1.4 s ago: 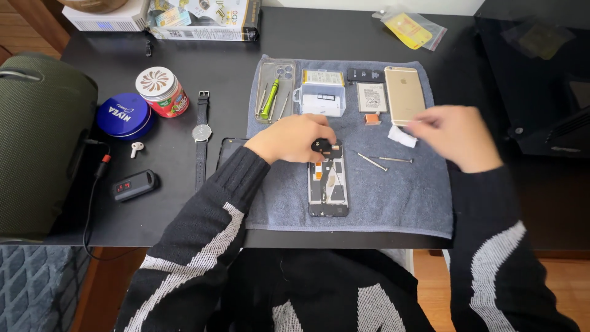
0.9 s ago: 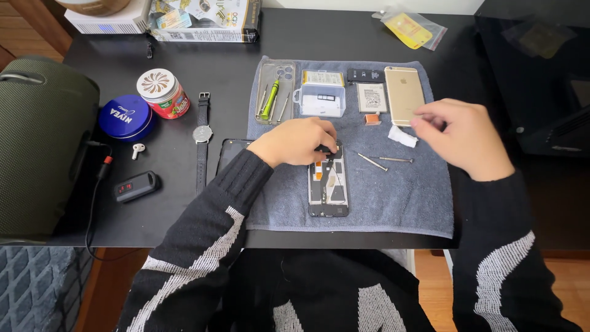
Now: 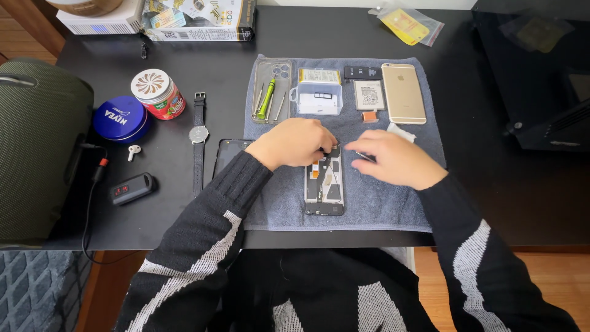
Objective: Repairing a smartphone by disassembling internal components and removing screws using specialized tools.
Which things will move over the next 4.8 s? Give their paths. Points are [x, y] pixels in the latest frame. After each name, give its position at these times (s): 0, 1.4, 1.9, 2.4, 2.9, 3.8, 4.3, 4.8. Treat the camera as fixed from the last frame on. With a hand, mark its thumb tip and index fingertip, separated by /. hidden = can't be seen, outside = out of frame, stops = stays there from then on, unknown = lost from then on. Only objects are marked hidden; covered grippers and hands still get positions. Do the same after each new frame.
left hand: [320, 156]/[326, 155] [321, 152]/[325, 152] [323, 151]/[324, 153] [323, 121]/[326, 122] [332, 100]/[335, 98] [327, 97]/[328, 92] [330, 93]/[329, 87] [300, 135]/[295, 130]
right hand: [355, 163]/[348, 149] [393, 159]/[396, 159] [370, 162]/[374, 161] [365, 161]/[377, 163] [365, 161]/[377, 164] [366, 162]/[375, 163] [365, 161]/[375, 164] [365, 153]/[377, 157]

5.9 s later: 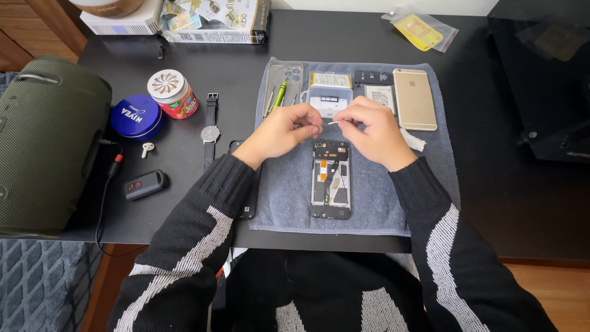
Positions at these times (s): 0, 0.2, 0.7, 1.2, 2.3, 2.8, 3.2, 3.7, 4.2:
silver precision screwdriver: [335, 122] [334, 121] [371, 116] [374, 135] hidden hidden hidden [387, 135] [387, 135]
dark-tipped precision screwdriver: hidden hidden [398, 154] [398, 154] [332, 120] [331, 123] [330, 125] [326, 126] [324, 121]
left hand: [317, 129]/[321, 125] [318, 129]/[322, 122] [312, 125]/[317, 119] [312, 131]/[318, 122] [315, 129]/[321, 122] [316, 131]/[321, 123] [316, 133]/[322, 124] [319, 140]/[323, 132] [319, 142]/[325, 124]
right hand: [344, 122]/[334, 123] [343, 121]/[336, 121] [379, 120]/[374, 115] [387, 140]/[383, 137] [341, 119]/[334, 121] [343, 120]/[334, 124] [341, 122]/[334, 125] [333, 120]/[323, 105] [332, 108]/[320, 97]

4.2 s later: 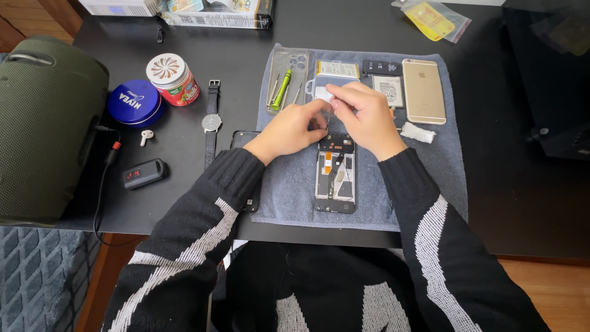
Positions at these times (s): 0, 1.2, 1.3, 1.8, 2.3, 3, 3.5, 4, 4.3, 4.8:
left hand: [323, 134]/[330, 116] [317, 132]/[323, 119] [316, 131]/[323, 118] [318, 142]/[319, 133] [320, 147]/[319, 132] stops
right hand: [339, 99]/[326, 87] [331, 104]/[331, 101] [330, 106]/[330, 102] [327, 110]/[329, 103] stops

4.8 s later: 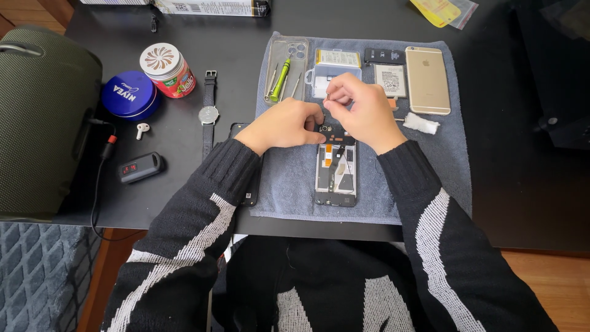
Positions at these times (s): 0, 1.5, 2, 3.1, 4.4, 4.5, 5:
dark-tipped precision screwdriver: [325, 108] [348, 77] [366, 70] [367, 108] stops
left hand: [320, 140]/[320, 125] [313, 105]/[313, 109] [313, 108]/[312, 112] [340, 146]/[344, 132] [340, 149]/[340, 139] [340, 148]/[342, 139] [341, 148]/[350, 148]
right hand: [330, 103]/[328, 95] [352, 74]/[361, 71] [374, 61]/[385, 57] [372, 105]/[377, 100] [374, 106]/[376, 101] [374, 105]/[377, 100] [376, 102]/[379, 97]

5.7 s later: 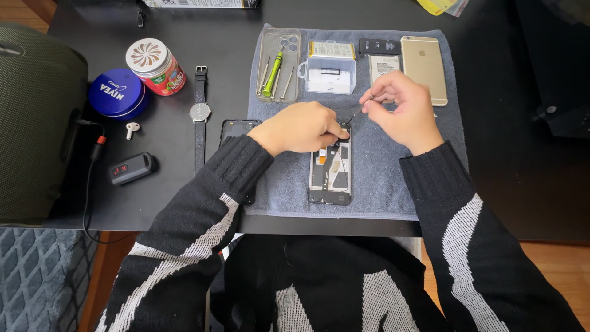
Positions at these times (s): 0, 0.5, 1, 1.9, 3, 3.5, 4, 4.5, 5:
dark-tipped precision screwdriver: [360, 109] [362, 108] [363, 107] [367, 103] [370, 99] [369, 99] [369, 99] [368, 102] [364, 105]
left hand: [334, 137]/[346, 139] [337, 136]/[347, 136] [337, 136]/[346, 135] [343, 129]/[340, 117] [338, 121]/[334, 122] [339, 122]/[332, 123] [339, 121]/[333, 122] [343, 137]/[338, 124] [343, 138]/[339, 131]
right hand: [371, 103]/[372, 95] [376, 100]/[378, 87] [377, 99]/[378, 87] [379, 96]/[388, 86] [378, 95]/[387, 87] [377, 95]/[387, 87] [374, 96]/[387, 87] [379, 95]/[385, 88] [376, 99]/[381, 91]

